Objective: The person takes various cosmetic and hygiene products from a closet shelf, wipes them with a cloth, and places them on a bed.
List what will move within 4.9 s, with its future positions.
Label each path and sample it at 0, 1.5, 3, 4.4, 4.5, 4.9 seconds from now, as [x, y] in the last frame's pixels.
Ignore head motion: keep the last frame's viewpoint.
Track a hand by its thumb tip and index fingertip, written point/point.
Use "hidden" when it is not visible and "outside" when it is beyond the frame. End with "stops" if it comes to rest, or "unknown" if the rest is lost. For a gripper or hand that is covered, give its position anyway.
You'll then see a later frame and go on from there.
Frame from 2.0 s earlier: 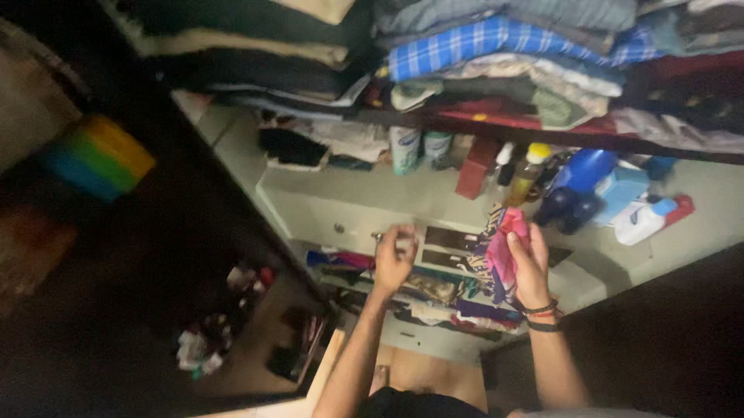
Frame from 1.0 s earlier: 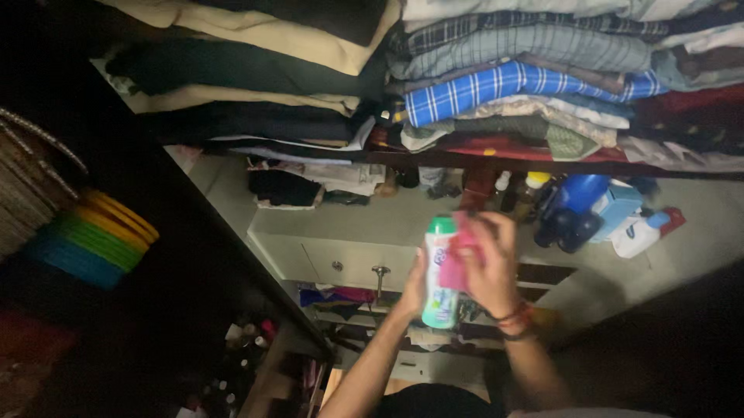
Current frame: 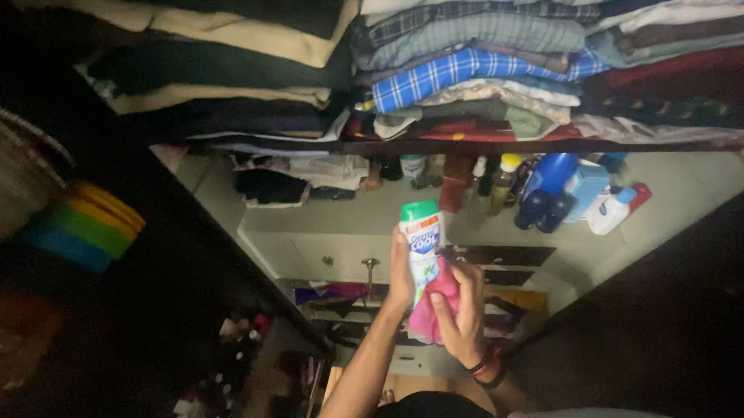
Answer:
pink and navy patterned cloth: [436, 302] [502, 292] outside outside outside [393, 397]
white powder bottle with green cap: [424, 253] [475, 290] outside outside outside hidden
left hand: [399, 236]/[416, 223] [466, 283]/[479, 263] outside outside outside outside
right hand: [436, 292]/[448, 264] [501, 297]/[516, 242] outside outside outside [405, 378]/[356, 345]

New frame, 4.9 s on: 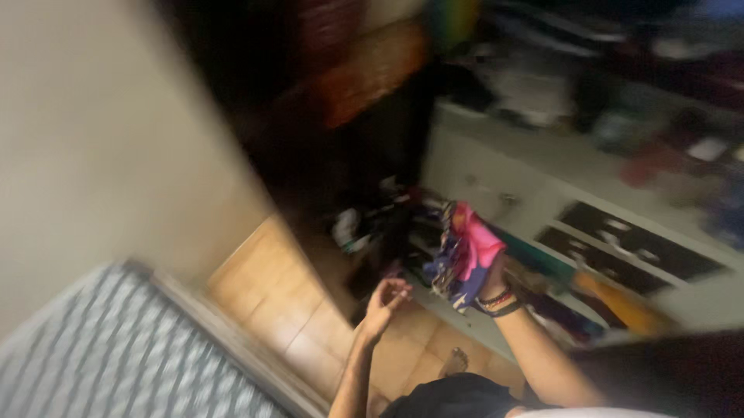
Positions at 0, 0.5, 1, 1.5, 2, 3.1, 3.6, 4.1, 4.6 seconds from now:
pink and navy patterned cloth: [466, 255] [639, 287] [637, 280] [628, 271] [603, 247] [575, 191] [580, 196] [601, 209] [665, 196]
twin pack of green-capped powder bottles: [616, 128] [616, 128] [603, 121] [591, 115] [579, 109] [565, 164] [540, 205] [564, 204] [609, 199]
left hand: [405, 293]/[403, 285] [554, 199]/[559, 189] [613, 125]/[609, 108] [618, 117]/[611, 101] [559, 113]/[537, 90] [549, 197]/[557, 171] [514, 204]/[534, 216] [521, 217]/[535, 221] [570, 204]/[606, 240]
right hand: [488, 238]/[453, 210] [710, 291]/[666, 257] [673, 279]/[655, 258] [667, 267]/[651, 249] [634, 247]/[622, 222] [569, 191]/[591, 167] [566, 194]/[602, 180] [585, 198]/[618, 179] [655, 202]/[673, 168]

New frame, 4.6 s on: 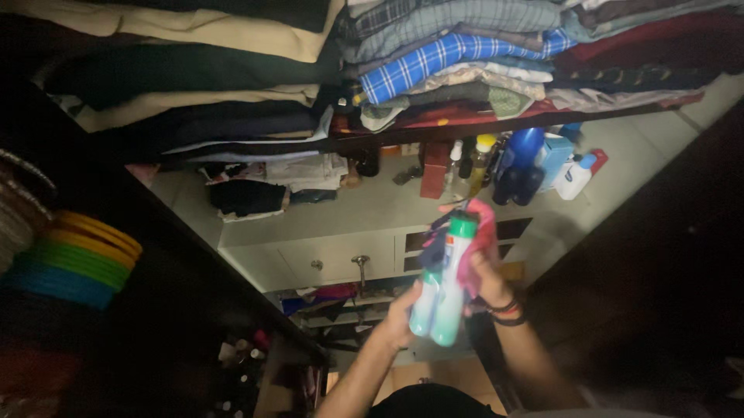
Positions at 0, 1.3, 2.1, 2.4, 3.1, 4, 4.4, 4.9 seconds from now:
pink and navy patterned cloth: [478, 242] [430, 314] outside outside outside outside outside [410, 359]
twin pack of green-capped powder bottles: [444, 282] [424, 253] outside outside outside outside outside hidden
left hand: [416, 278]/[463, 282] [411, 287]/[392, 251] outside outside outside outside outside [408, 387]/[387, 370]
right hand: [476, 257]/[465, 208] [426, 308]/[420, 262] outside outside outside outside outside [416, 353]/[401, 328]

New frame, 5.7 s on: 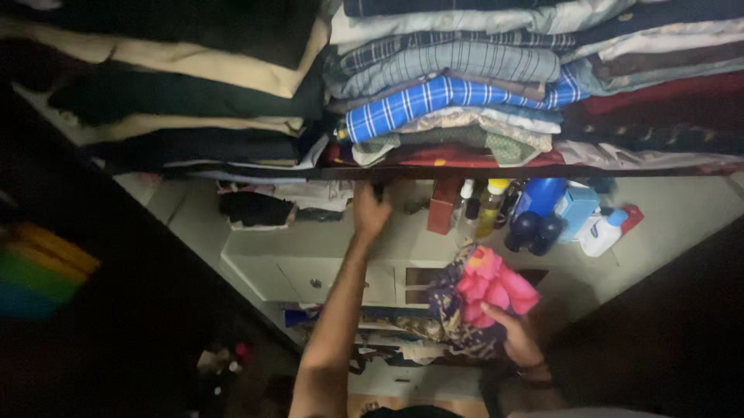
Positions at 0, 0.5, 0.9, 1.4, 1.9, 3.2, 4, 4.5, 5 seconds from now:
pink and navy patterned cloth: [480, 300] [462, 268] [455, 264] [442, 269] [438, 290] outside outside outside [515, 409]
white lotion bottle with orange cap: hidden hidden hidden [359, 194] [339, 304] outside outside outside outside
left hand: [387, 192]/[381, 181] [394, 149]/[387, 146] [391, 149]/[383, 149] [341, 180]/[337, 180] [313, 288]/[347, 280] [301, 407]/[339, 384] outside/[323, 387] outside/[272, 411] outside
right hand: [491, 312]/[493, 287] [465, 278]/[480, 253] [458, 270]/[466, 251] [449, 271]/[444, 250] [449, 291]/[446, 265] outside outside outside [506, 411]/[501, 400]

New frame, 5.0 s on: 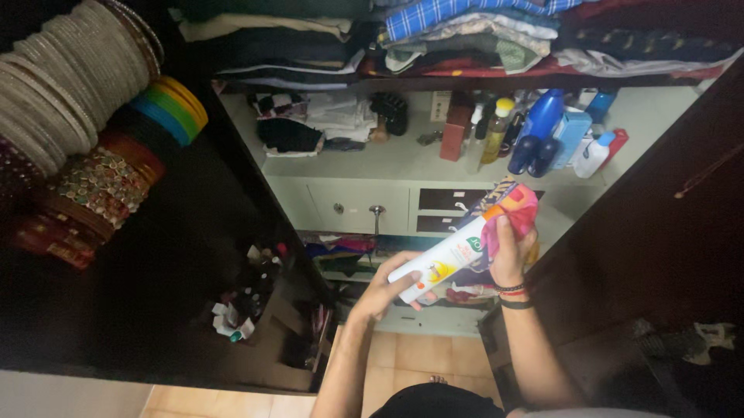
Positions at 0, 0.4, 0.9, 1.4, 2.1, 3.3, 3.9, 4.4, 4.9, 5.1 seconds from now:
pink and navy patterned cloth: [509, 216] [479, 229] [485, 249] [502, 265] [411, 264] outside outside outside outside outside
white lotion bottle with orange cap: [448, 255] [457, 248] [460, 267] [479, 273] [386, 243] outside outside outside outside outside
left hand: [418, 275]/[427, 258] [463, 293]/[456, 253] [450, 294]/[471, 304] [464, 297]/[474, 298] [381, 273]/[367, 251] outside outside outside outside outside
right hand: [502, 217]/[500, 214] [468, 241]/[476, 227] [468, 261]/[483, 207] [484, 265]/[489, 223] [393, 274]/[398, 252] outside outside outside outside outside

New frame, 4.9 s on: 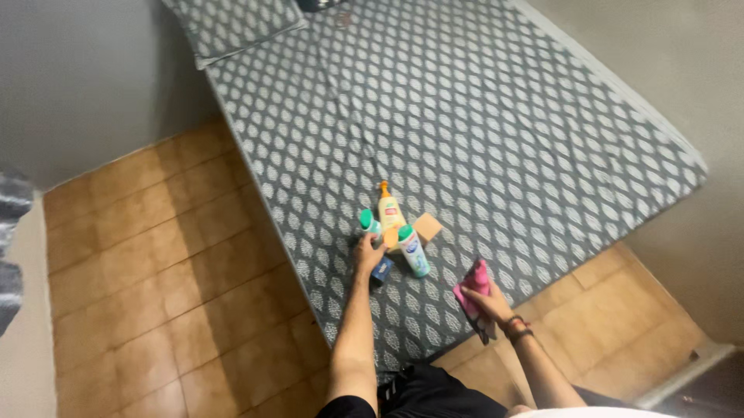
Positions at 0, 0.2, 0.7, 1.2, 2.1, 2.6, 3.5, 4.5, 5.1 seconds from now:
pink and navy patterned cloth: [474, 295] [503, 338] [524, 394] [530, 349] outside outside outside outside hidden
white lotion bottle with orange cap: [385, 242] [383, 241] [380, 249] [363, 263] hidden hidden hidden hidden hidden
left hand: [390, 240]/[377, 228] [389, 237]/[374, 230] [384, 237]/[376, 227] [390, 242]/[384, 233] outside outside outside outside outside
right hand: [462, 287]/[465, 279] [492, 326]/[494, 316] [510, 379]/[515, 369] [531, 336]/[534, 324] outside outside outside outside unknown

